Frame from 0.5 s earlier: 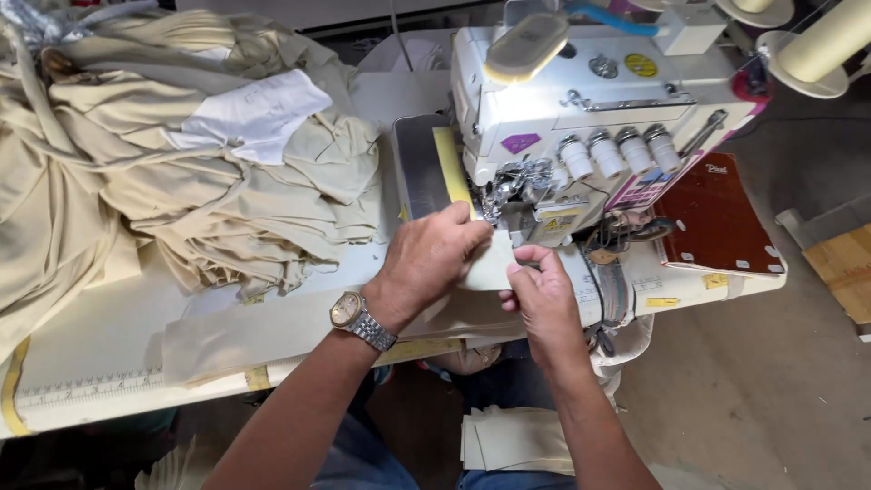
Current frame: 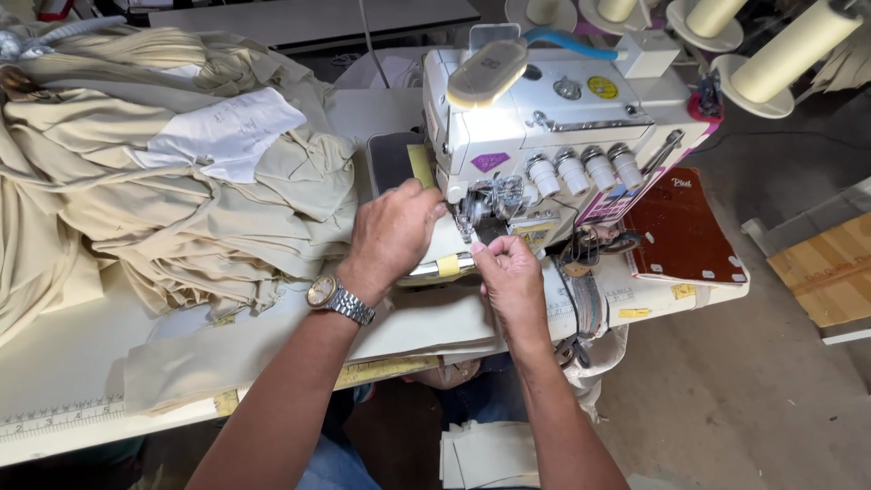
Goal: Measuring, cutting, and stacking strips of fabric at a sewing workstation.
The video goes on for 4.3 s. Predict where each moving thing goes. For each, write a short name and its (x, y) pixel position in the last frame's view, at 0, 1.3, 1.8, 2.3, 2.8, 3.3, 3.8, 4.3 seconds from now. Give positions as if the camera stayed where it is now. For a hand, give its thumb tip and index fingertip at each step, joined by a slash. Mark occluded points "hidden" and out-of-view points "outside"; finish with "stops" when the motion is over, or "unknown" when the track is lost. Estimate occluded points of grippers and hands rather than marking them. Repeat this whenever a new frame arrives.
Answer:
cream fabric strip: (446, 242) (516, 447) (483, 457) stops
cream fabric strip: (272, 354) (272, 354) (311, 344) (315, 341) (349, 315) (294, 397) (409, 426) (412, 407)
left hand: (442, 210)/(438, 212) (460, 439)/(465, 440) (475, 322)/(478, 325) (468, 343)/(458, 310) (264, 351)/(273, 297) (62, 411)/(98, 381) (422, 393)/(412, 400) (424, 393)/(413, 375)
right hand: (475, 248)/(486, 253) (563, 452)/(570, 431) (517, 381)/(510, 365) (480, 308)/(481, 324) (472, 280)/(469, 298) (468, 346)/(465, 343) (435, 395)/(422, 389) (432, 400)/(417, 394)

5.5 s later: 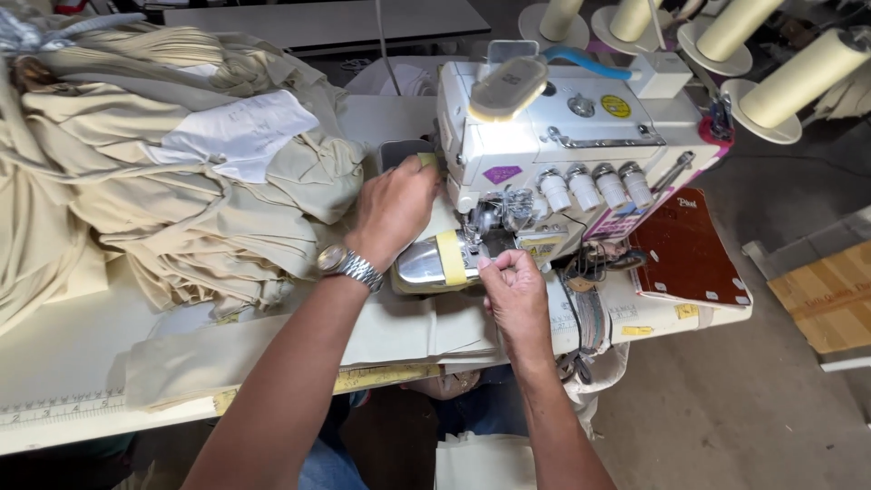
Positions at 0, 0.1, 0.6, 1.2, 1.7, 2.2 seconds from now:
cream fabric strip: (438, 218) (435, 200) (466, 329) (499, 467) (483, 464) (483, 464)
cream fabric strip: (357, 338) (357, 338) (357, 338) (357, 338) (311, 344) (396, 333)
left hand: (433, 190)/(428, 190) (426, 172)/(424, 173) (450, 292)/(452, 291) (445, 459)/(449, 452) (461, 324)/(462, 326) (218, 372)/(227, 319)
right hand: (482, 261)/(493, 265) (484, 261)/(494, 265) (477, 339)/(498, 290) (566, 462)/(574, 439) (510, 358)/(501, 345) (537, 319)/(538, 315)

